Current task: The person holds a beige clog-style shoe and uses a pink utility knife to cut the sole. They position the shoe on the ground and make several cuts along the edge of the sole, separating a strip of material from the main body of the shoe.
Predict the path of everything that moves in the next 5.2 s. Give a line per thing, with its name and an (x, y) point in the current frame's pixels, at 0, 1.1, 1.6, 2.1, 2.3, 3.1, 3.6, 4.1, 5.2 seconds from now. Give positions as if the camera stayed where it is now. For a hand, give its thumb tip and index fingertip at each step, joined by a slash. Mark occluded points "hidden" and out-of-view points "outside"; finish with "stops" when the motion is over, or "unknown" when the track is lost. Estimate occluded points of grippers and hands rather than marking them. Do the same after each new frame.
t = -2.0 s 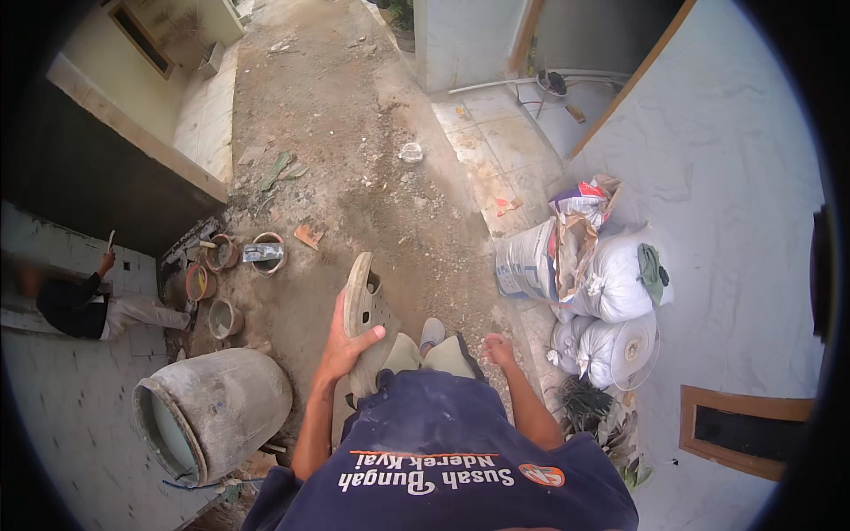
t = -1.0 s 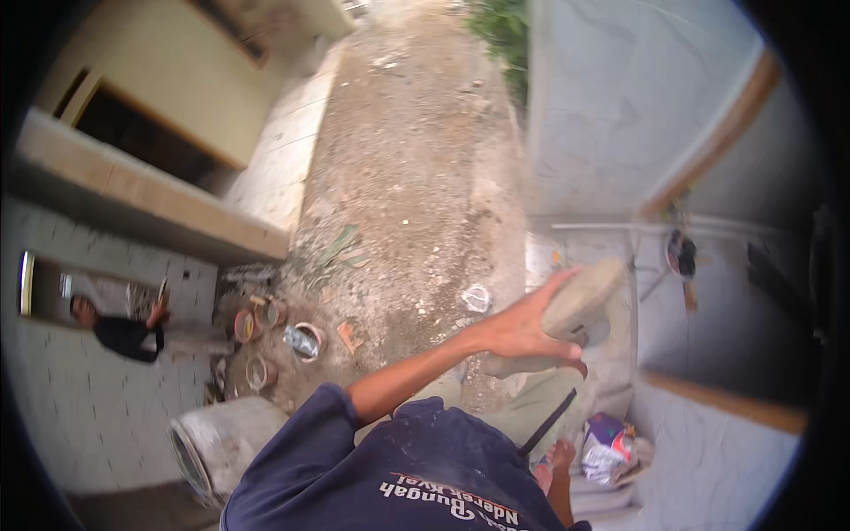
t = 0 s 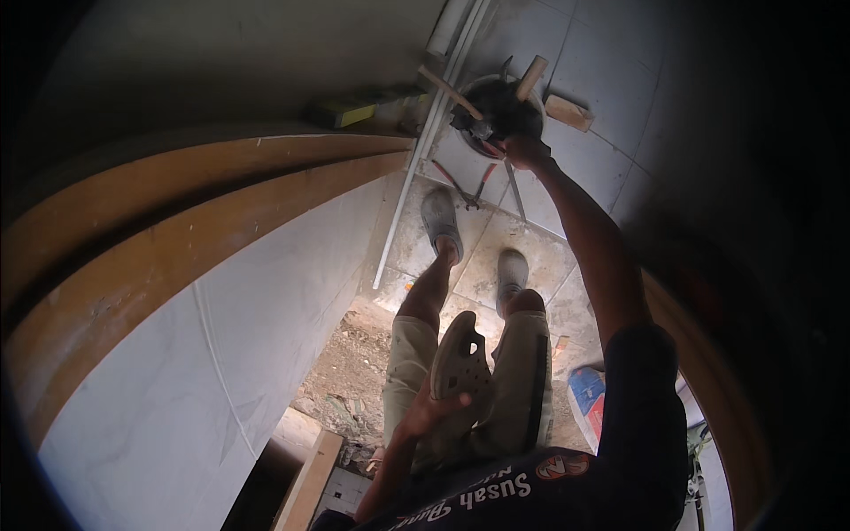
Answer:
beige clog-style shoe: (460, 377) (452, 389) hidden outside outside outside outside outside outside
pink utility knife: hidden (601, 233) (561, 525) (418, 521) (387, 520) outside outside outside outside
left hand: (469, 397)/(455, 349) (377, 414)/(443, 330) unknown
right hand: (507, 145)/(504, 145) (612, 237)/(611, 243) outside/(579, 520) (428, 526)/(432, 515) (392, 524)/(392, 513) outside outside outside outside

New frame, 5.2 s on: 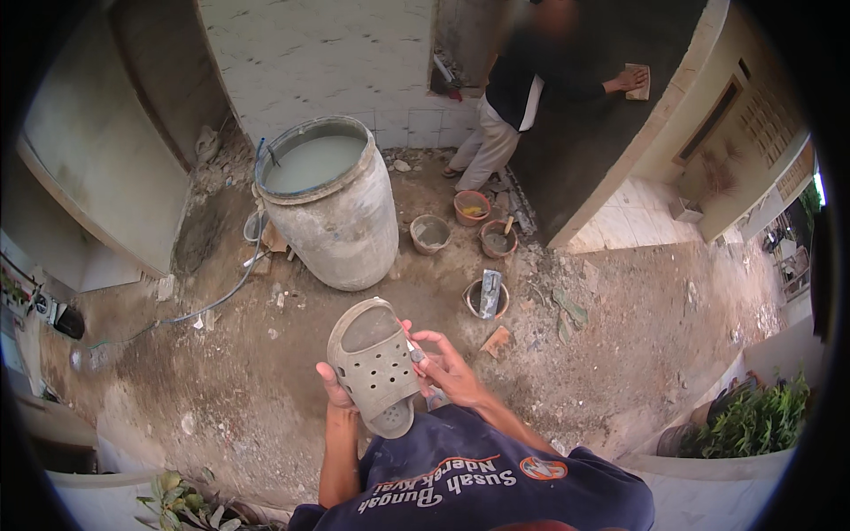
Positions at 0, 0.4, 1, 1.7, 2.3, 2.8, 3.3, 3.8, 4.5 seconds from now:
beige clog-style shoe: (375, 368) (394, 357) (405, 345) (363, 328) (392, 352) (409, 348) (420, 352) (423, 355) (425, 366)
pink utility knife: (414, 350) (430, 337) (445, 325) (454, 297) (447, 295) (447, 334) (407, 308) (410, 312) (418, 312)
left hand: (310, 368)/(382, 313) (334, 354)/(386, 319) (341, 321)/(408, 300) (309, 315)/(363, 285) (342, 338)/(381, 319) (352, 336)/(411, 308) (367, 337)/(415, 318) (371, 336)/(421, 318) (393, 336)/(432, 332)
right hand: (421, 361)/(412, 339) (436, 343)/(432, 329) (451, 329)/(446, 318) (473, 319)/(466, 305) (463, 323)/(459, 308) (449, 337)/(441, 327) (453, 348)/(447, 334) (454, 344)/(454, 330) (461, 360)/(457, 337)

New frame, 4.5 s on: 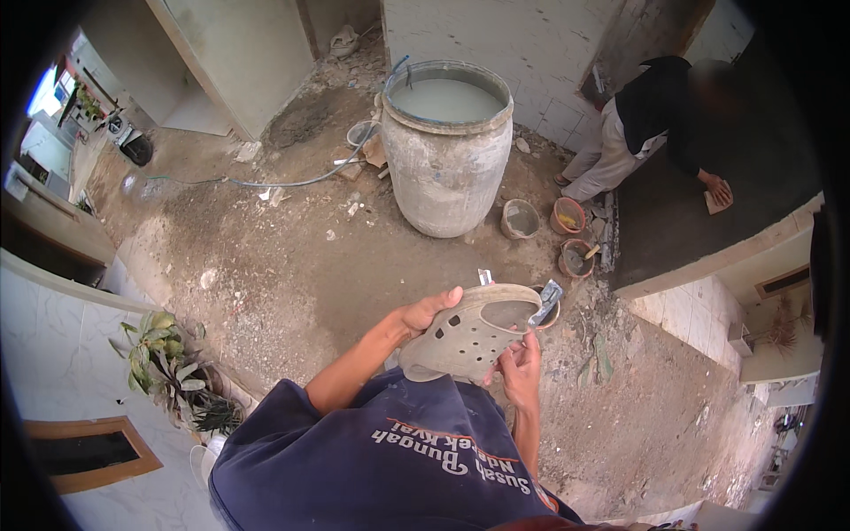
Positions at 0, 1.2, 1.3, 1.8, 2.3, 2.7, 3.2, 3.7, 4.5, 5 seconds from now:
beige clog-style shoe: (467, 335) (466, 333) (466, 340) (462, 339) (518, 361) (518, 352) (324, 315) (224, 320) (159, 195) (131, 177)
pink utility knife: (487, 281) (490, 275) (484, 289) (498, 296) (566, 338) (553, 305) (445, 246) (234, 220) (168, 144) (138, 139)
left hand: (456, 291)/(490, 307) (422, 289)/(483, 297) (439, 303)/(485, 312) (440, 285)/(482, 292) (511, 294)/(546, 314) (502, 287)/(553, 321) (257, 302)/(315, 268) (188, 334)/(211, 303) (144, 194)/(156, 194) (123, 172)/(130, 173)
right hand: (500, 347)/(509, 325) (504, 345)/(506, 331) (505, 346)/(504, 333) (506, 361)/(521, 327) (537, 389)/(550, 370) (538, 374)/(545, 358) (452, 261)/(450, 243) (245, 231)/(243, 224) (172, 145)/(173, 140) (140, 139)/(143, 136)

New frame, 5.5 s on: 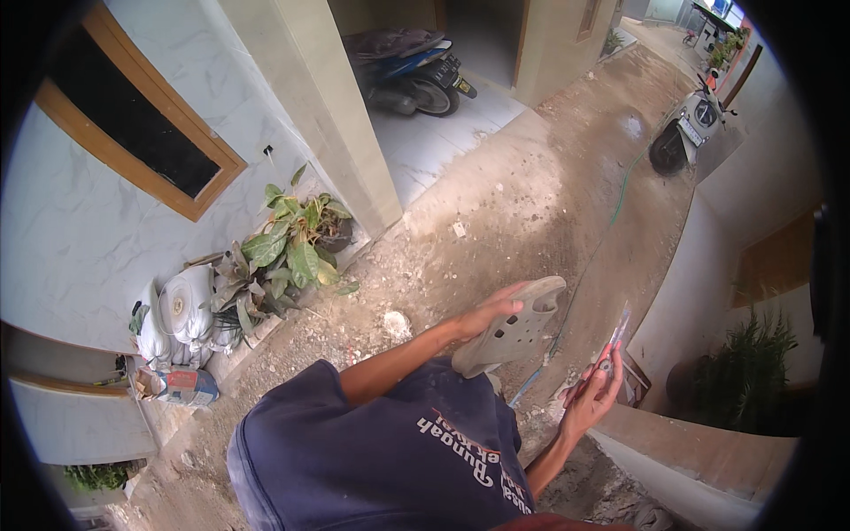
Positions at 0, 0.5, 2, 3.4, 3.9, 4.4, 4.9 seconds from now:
beige clog-style shoe: (511, 328) (599, 278) (640, 260) (647, 261) (676, 316) (626, 459) outside
pink utility knife: (610, 349) (664, 316) (694, 303) (699, 316) (684, 399) outside outside
left hand: (521, 308)/(540, 285) (615, 257)/(618, 246) (657, 239)/(655, 237) (650, 212)/(661, 239) (692, 275)/(692, 306) (671, 444)/(650, 471) outside
right hand: (602, 371)/(611, 357) (665, 323)/(669, 318) (690, 312)/(693, 311) (691, 328)/(693, 328) (670, 405)/(673, 408) (538, 526)/(532, 530) outside

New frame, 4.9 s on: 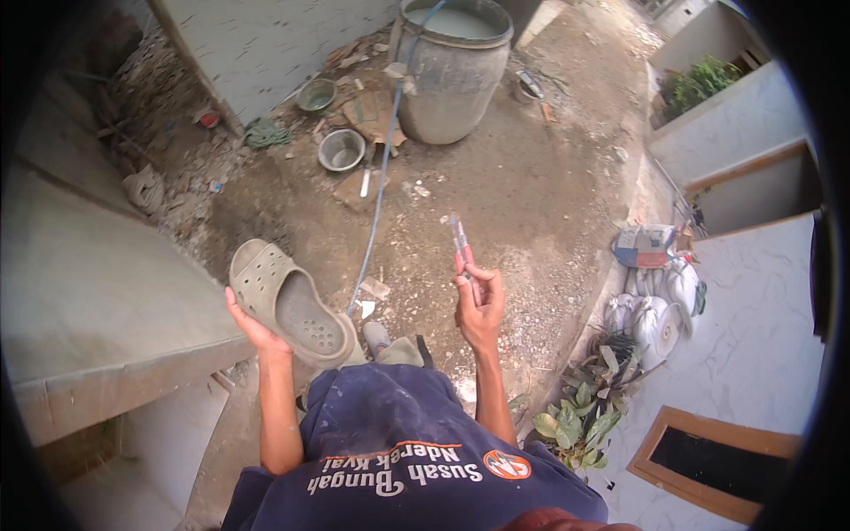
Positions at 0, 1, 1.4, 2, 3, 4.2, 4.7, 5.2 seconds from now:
beige clog-style shoe: (291, 303) (428, 170) (425, 195) (409, 222) stops
pink utility knife: (465, 258) (476, 155) (473, 190) (441, 205) (424, 212) (423, 216) (425, 221) (423, 223)
left hand: (230, 290)/(262, 261) (406, 140)/(435, 153) (420, 180)/(422, 188) (406, 213)/(396, 204) (409, 214)/(406, 213) stops
right hand: (459, 280)/(465, 271) (465, 161)/(473, 160) (467, 194)/(470, 191) (441, 208)/(442, 206) (426, 217)/(424, 209) (427, 220)/(424, 214) stops

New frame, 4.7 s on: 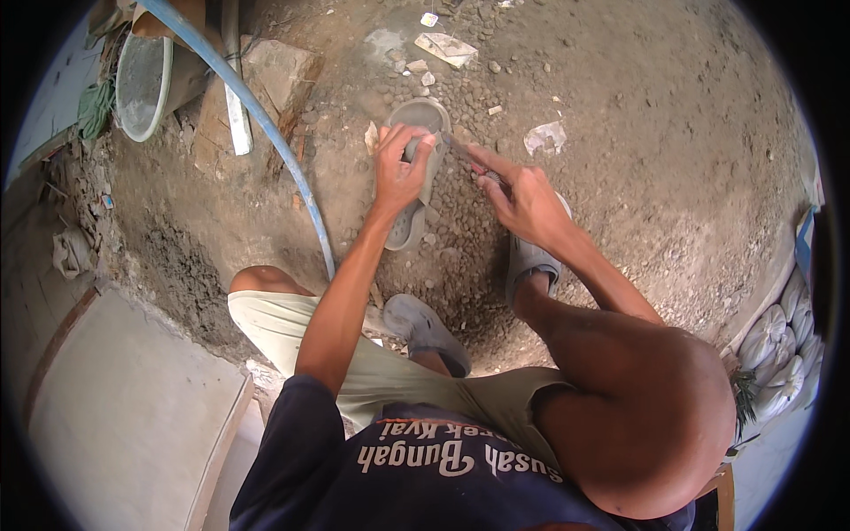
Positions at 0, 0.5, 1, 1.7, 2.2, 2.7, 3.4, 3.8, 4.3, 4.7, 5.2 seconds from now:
beige clog-style shoe: (416, 175) (415, 175) (413, 176) (408, 175) (403, 175) (405, 175) (421, 187) (428, 240) (424, 226) (416, 132) (421, 124)
pink utility knife: (471, 162) (466, 173) (460, 179) (451, 198) (438, 199) (440, 204) (521, 213) (532, 171) (516, 172) (516, 163) (501, 145)
left hand: (430, 138)/(425, 137) (428, 136)/(423, 135) (418, 135)/(414, 135) (405, 133)/(406, 137) (399, 129)/(399, 132) (398, 127)/(398, 132) (448, 171)/(434, 161) (458, 246)/(421, 230) (435, 249)/(412, 245) (399, 141)/(403, 125) (440, 143)/(433, 134)
right hand: (485, 178)/(474, 148) (477, 189)/(465, 157) (469, 189)/(459, 163) (459, 208)/(448, 183) (445, 210)/(435, 186) (444, 215)/(436, 194) (534, 228)/(515, 200) (537, 190)/(536, 165) (523, 191)/(522, 165) (521, 182)/(518, 149) (508, 167)/(504, 131)

